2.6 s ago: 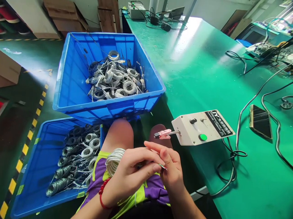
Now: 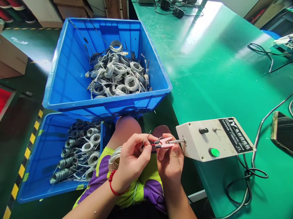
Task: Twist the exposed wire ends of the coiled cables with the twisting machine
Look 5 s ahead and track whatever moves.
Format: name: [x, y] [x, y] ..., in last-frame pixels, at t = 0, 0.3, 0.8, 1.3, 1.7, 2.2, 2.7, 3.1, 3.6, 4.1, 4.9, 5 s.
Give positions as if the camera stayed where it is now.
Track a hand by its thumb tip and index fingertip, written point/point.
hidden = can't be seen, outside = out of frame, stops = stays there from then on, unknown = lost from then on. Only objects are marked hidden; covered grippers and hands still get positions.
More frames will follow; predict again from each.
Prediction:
coiled silver cable: [116, 160] [115, 160] [114, 160] [111, 164] [111, 163] [109, 165] [109, 165] [111, 162] [115, 159] [114, 160] [111, 164] [111, 164]
left hand: [151, 144]/[151, 148] [150, 144]/[151, 147] [151, 145]/[151, 148] [148, 151]/[147, 155] [148, 162]/[149, 166] [147, 173]/[151, 177] [148, 162]/[149, 163] [147, 148]/[148, 149] [150, 146]/[150, 146] [152, 146]/[153, 147] [146, 147]/[147, 149] [145, 152]/[147, 152]
right hand: [175, 143]/[163, 137] [175, 142]/[162, 136] [167, 151]/[164, 143] [154, 155]/[152, 153] [152, 160]/[151, 161] [150, 158]/[150, 166] [149, 164]/[149, 165] [173, 145]/[161, 143] [174, 145]/[167, 137] [174, 145]/[164, 134] [157, 167]/[151, 171] [155, 164]/[149, 167]

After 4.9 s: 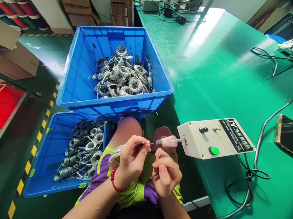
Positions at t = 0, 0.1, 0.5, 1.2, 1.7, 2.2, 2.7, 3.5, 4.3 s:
coiled silver cable: [116, 158] [115, 159] [116, 158] [116, 159] [114, 158] [115, 158] [117, 155] [121, 154] [118, 157]
left hand: [148, 145]/[149, 146] [147, 149]/[149, 149] [150, 160]/[154, 160] [153, 162]/[156, 168] [149, 154]/[154, 158] [149, 151]/[152, 150] [149, 144]/[150, 144] [153, 143]/[155, 144] [150, 145]/[153, 146]
right hand: [159, 164]/[152, 167] [157, 161]/[151, 164] [152, 160]/[152, 159] [158, 155]/[157, 156] [149, 156]/[150, 154] [150, 153]/[152, 152] [171, 147]/[160, 147] [174, 143]/[163, 136] [165, 141]/[157, 139]

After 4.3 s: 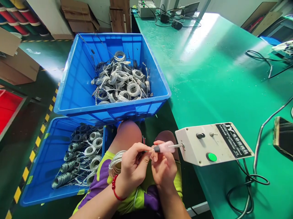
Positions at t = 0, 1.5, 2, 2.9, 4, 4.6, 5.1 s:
coiled silver cable: [116, 164] [110, 166] [116, 162] [116, 163] [113, 166] [112, 166] [111, 166]
left hand: [149, 152]/[151, 152] [145, 150]/[150, 154] [149, 148]/[153, 152] [150, 150]/[154, 155] [145, 150]/[149, 153] [143, 149]/[141, 140] [143, 148]/[140, 142]
right hand: [163, 146]/[156, 144] [174, 154]/[164, 140] [176, 149]/[164, 142] [175, 151]/[163, 140] [165, 147]/[162, 148] [154, 147]/[150, 146] [139, 151]/[140, 157]

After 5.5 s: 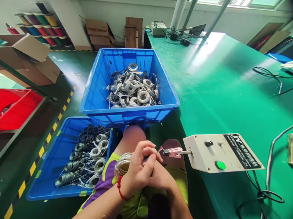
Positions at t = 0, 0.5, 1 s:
coiled silver cable: [123, 165] [126, 161] [81, 163]
left hand: [154, 154]/[155, 148] [146, 172]/[146, 149] [82, 157]/[89, 150]

